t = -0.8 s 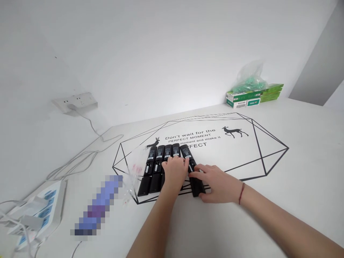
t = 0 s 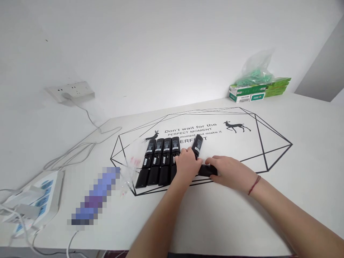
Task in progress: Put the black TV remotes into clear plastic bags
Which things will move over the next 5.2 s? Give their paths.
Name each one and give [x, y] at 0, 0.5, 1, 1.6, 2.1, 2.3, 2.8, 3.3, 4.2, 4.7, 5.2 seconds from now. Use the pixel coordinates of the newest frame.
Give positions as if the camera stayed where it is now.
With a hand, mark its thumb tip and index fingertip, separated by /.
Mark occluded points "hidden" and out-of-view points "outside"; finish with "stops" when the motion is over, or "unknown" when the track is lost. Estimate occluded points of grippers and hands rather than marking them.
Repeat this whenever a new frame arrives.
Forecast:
black TV remote: [196, 150] [191, 139] [187, 144] [187, 145] [188, 146] [203, 142] [204, 146] [202, 147] [196, 157] [194, 152] [187, 149]
black battery cover: [208, 171] [211, 160] [200, 154] [196, 158] [198, 160] hidden hidden hidden hidden hidden hidden
clear plastic bag: hidden hidden hidden hidden hidden hidden [131, 173] [131, 159] [158, 137] [172, 126] [184, 144]
left hand: [197, 159]/[193, 153] [195, 147]/[194, 146] [187, 143]/[201, 143] [183, 142]/[197, 141] [192, 144]/[187, 137] [196, 144]/[195, 134] [129, 161]/[126, 162] [125, 157]/[123, 158] [153, 131]/[154, 127] [176, 130]/[179, 128] [175, 133]/[182, 130]
right hand: [215, 175]/[209, 172] [215, 164]/[211, 161] [202, 162]/[199, 153] [198, 167]/[195, 154] [199, 168]/[194, 152] [203, 162]/[200, 151] [205, 163]/[203, 157] [203, 163]/[203, 158] [199, 166]/[203, 169] [200, 168]/[199, 160] [199, 168]/[194, 149]

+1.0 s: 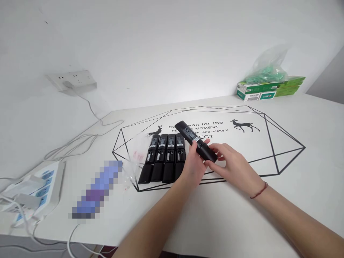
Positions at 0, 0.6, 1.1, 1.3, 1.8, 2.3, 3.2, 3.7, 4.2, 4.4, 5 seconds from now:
black TV remote: [195, 140] [195, 142] [196, 144] [213, 139] [214, 144] [211, 145] [204, 155] [203, 150] [195, 146] [197, 135] [199, 128]
clear plastic bag: hidden hidden hidden hidden [134, 168] [133, 153] [163, 132] [179, 121] [191, 141] [197, 135] [202, 134]
left hand: [194, 139]/[209, 141] [190, 138]/[205, 138] [200, 141]/[194, 133] [206, 142]/[204, 131] [132, 155]/[128, 156] [128, 151]/[126, 152] [159, 125]/[160, 121] [183, 125]/[186, 123] [183, 128]/[189, 125] [193, 130]/[202, 129] [211, 137]/[212, 137]
right hand: [210, 161]/[207, 151] [206, 165]/[203, 152] [206, 167]/[202, 149] [211, 161]/[208, 149] [213, 161]/[211, 156] [211, 162]/[211, 157] [206, 164]/[211, 168] [208, 167]/[207, 158] [209, 168]/[202, 146] [208, 159]/[206, 143] [213, 150]/[215, 142]

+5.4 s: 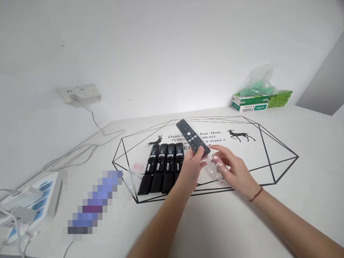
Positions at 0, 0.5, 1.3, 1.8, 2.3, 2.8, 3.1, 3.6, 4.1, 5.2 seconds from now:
black TV remote: [192, 138] [193, 136] [190, 152] [201, 154] [209, 148] [211, 146] [212, 144] [215, 145] [210, 141] [259, 132]
black battery cover: hidden hidden hidden [209, 164] [218, 164] [217, 161] [216, 163] [217, 164] [212, 159] hidden
clear plastic bag: [197, 145] [196, 140] [193, 152] [201, 154] [209, 148] [211, 146] [211, 144] [214, 145] [210, 141] [259, 132]
left hand: [205, 146]/[206, 146] [206, 147]/[207, 144] [194, 140]/[201, 146] [205, 146]/[204, 148] [219, 154]/[190, 139] [222, 159]/[192, 137] [222, 160]/[196, 137] [220, 159]/[205, 136] [215, 154]/[198, 137] [217, 171]/[221, 160]
right hand: [215, 161]/[208, 151] [211, 162]/[207, 160] [216, 165]/[209, 157] [218, 162]/[216, 166] [219, 155]/[225, 167] [221, 150]/[227, 164] [218, 153]/[227, 163] [218, 151]/[225, 156] [218, 152]/[212, 152] [261, 133]/[262, 130]

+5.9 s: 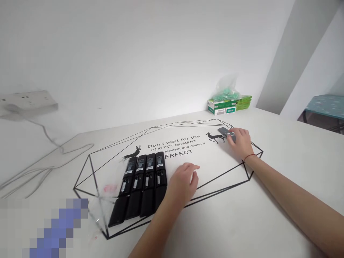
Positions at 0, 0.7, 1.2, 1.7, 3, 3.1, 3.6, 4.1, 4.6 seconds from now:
black TV remote: [161, 169] [160, 169] [170, 165] [174, 164] [177, 158] [177, 159] [172, 159] [176, 158] [180, 157]
black battery cover: [160, 197] [162, 203] [178, 197] [192, 184] [189, 172] [189, 172] [181, 172] [183, 172] hidden
left hand: [193, 172]/[200, 168] [154, 168]/[158, 166] [174, 166]/[170, 160] [175, 169]/[169, 160] [174, 159]/[181, 153] [174, 159]/[182, 154] [169, 159]/[177, 154] [174, 158]/[181, 154] [187, 161]/[176, 155]
right hand: [228, 136]/[226, 133] [156, 216]/[156, 191] [177, 204]/[174, 192] [195, 188]/[193, 187] [187, 174]/[183, 168] [186, 173]/[183, 168] [187, 180]/[175, 167] [189, 179]/[179, 168] [186, 178]/[181, 163]

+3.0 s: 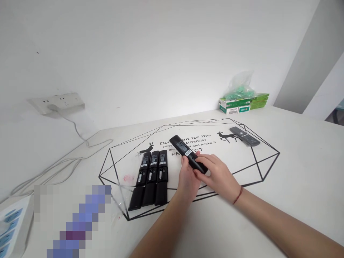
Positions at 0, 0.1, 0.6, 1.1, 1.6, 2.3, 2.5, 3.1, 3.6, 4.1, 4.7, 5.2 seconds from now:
black TV remote: [189, 154] [189, 155] [184, 155] [188, 155] [191, 153] [194, 163] [196, 162] [189, 175] [186, 177] [185, 177] [187, 165] [177, 160]
black battery cover: [200, 167] [201, 167] [193, 167] [195, 167] hidden hidden hidden hidden hidden hidden hidden hidden
clear plastic bag: hidden hidden hidden hidden hidden [128, 188] [130, 186] [141, 163] [145, 157] [146, 154] [172, 151] [177, 159]
left hand: [185, 155]/[192, 150] [185, 155]/[193, 150] [181, 155]/[188, 150] [185, 154]/[192, 151] [198, 157]/[187, 151] [127, 173]/[123, 170] [126, 168]/[124, 167] [123, 151]/[124, 152] [129, 151]/[132, 147] [133, 150]/[134, 146] [177, 149]/[178, 147] [176, 150]/[178, 148]
right hand: [198, 169]/[195, 163] [198, 169]/[194, 163] [198, 175]/[187, 162] [199, 174]/[190, 163] [197, 173]/[192, 159] [197, 178]/[194, 169] [198, 177]/[195, 169] [199, 186]/[194, 181] [196, 189]/[189, 185] [196, 190]/[189, 184] [193, 181]/[190, 170] [191, 178]/[189, 164]

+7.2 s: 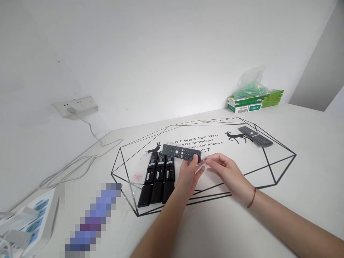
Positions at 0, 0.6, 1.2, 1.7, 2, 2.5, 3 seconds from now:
black TV remote: [182, 153] [193, 156] [201, 158] [203, 152] [203, 152] [207, 153] [203, 153]
clear plastic bag: [186, 154] [195, 158] [201, 158] [203, 152] [203, 152] [207, 153] [203, 153]
left hand: [197, 154]/[198, 154] [191, 150]/[198, 155] [205, 157]/[210, 157] [216, 170]/[203, 146] [206, 158]/[200, 144] [207, 160]/[202, 147] [205, 159]/[197, 146]
right hand: [206, 159]/[207, 163] [212, 165]/[205, 163] [207, 168]/[203, 157] [206, 162]/[213, 167] [209, 156]/[211, 160] [212, 157]/[211, 155] [210, 159]/[204, 158]

